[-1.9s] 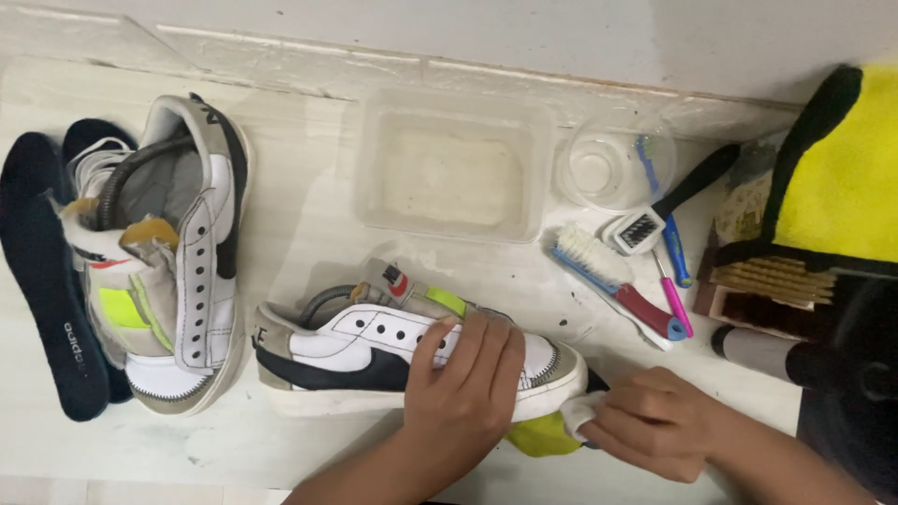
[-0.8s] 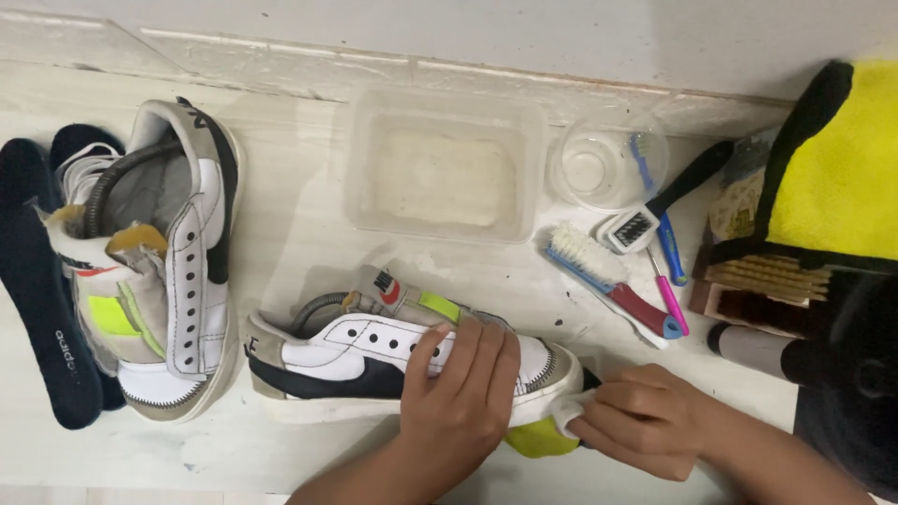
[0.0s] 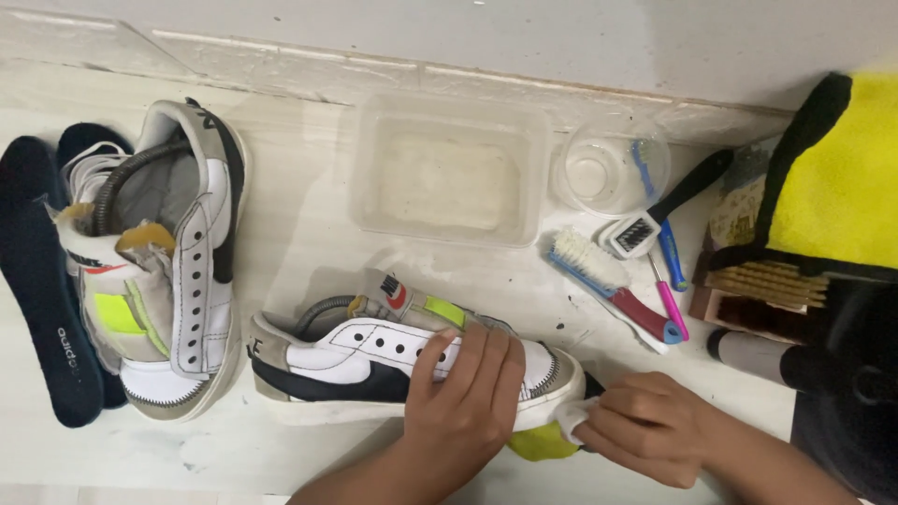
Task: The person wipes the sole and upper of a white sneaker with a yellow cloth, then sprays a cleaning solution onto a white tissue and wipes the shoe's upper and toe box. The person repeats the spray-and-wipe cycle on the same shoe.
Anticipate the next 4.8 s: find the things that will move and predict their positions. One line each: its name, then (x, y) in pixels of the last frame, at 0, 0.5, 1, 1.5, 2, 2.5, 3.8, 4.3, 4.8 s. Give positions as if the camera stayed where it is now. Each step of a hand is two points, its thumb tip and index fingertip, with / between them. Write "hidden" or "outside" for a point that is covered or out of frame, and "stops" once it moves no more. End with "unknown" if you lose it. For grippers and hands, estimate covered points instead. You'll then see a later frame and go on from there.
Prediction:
white Nike sneaker: (413, 361) (413, 360) (413, 371) (403, 379) (384, 390) (386, 385) (422, 401) stops
white tissue: (572, 419) (578, 417) (625, 366) (596, 368) (580, 399) (649, 392) (679, 447) (574, 304) (608, 337)
black spray bottle with white label: (772, 359) (772, 359) (772, 359) (772, 359) (772, 359) (772, 359) (772, 359) (733, 347) (713, 407)
left hand: (505, 351)/(511, 348) (505, 348)/(510, 346) (556, 445)/(521, 368) (564, 486)/(515, 419) (588, 460)/(533, 377) (543, 450)/(536, 375) (642, 428)/(625, 438) (569, 335)/(548, 314) (597, 360)/(598, 307)
right hand: (589, 415)/(580, 423) (598, 406)/(585, 418) (622, 367)/(608, 359) (587, 368)/(581, 360) (567, 402)/(570, 404) (614, 396)/(618, 382) (759, 488)/(790, 462) (738, 406)/(786, 353) (786, 432)/(726, 318)

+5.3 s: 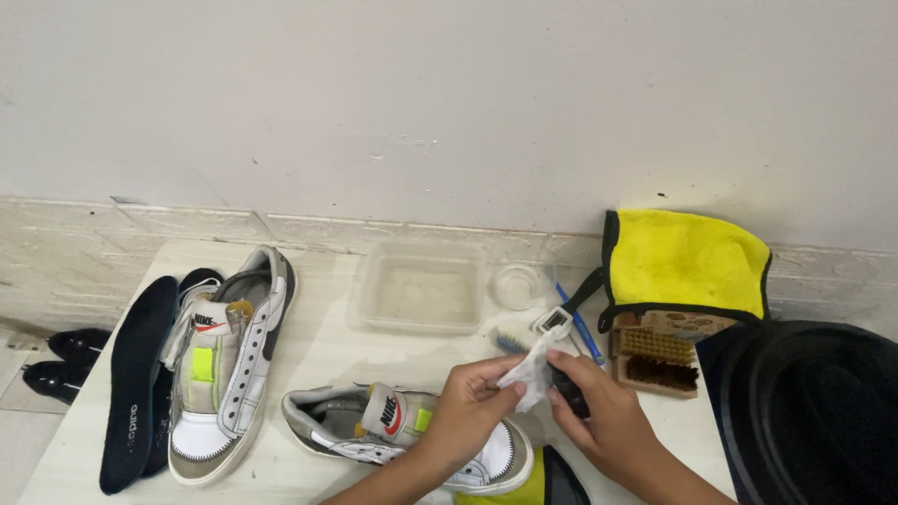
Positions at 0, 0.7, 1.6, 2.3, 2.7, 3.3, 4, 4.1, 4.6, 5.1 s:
white tissue: (530, 372) (532, 388) (528, 392) (528, 393) (527, 391) (533, 366) (538, 372) (544, 384) (548, 410) (547, 416)
black spray bottle with white label: (571, 393) (566, 391) (562, 387) (561, 387) (560, 391) (606, 340) (590, 341) (595, 348) (576, 335) (576, 335)
left hand: (528, 385)/(538, 355) (532, 395)/(543, 362) (532, 395)/(545, 362) (530, 395)/(538, 362) (529, 395)/(538, 365) (521, 380)/(526, 349) (523, 383)/(530, 357) (530, 392)/(542, 369) (540, 390)/(544, 396) (542, 390)/(543, 397)
right hand: (552, 398)/(550, 353) (550, 395)/(547, 359) (548, 393)/(543, 353) (548, 392)/(543, 350) (548, 392)/(541, 357) (597, 341)/(614, 313) (573, 351)/(601, 310) (593, 359)/(608, 327) (568, 403)/(561, 399) (560, 408)/(560, 404)

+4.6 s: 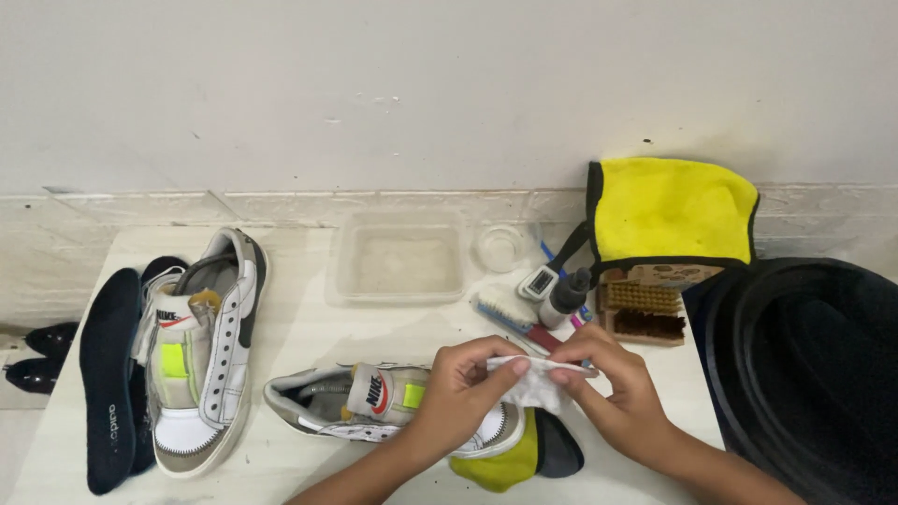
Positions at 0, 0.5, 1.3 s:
left hand: (527, 361)/(531, 367) (529, 361)/(530, 368) (494, 403)/(504, 386)
right hand: (556, 373)/(549, 368) (548, 376)/(549, 372) (538, 385)/(532, 379)

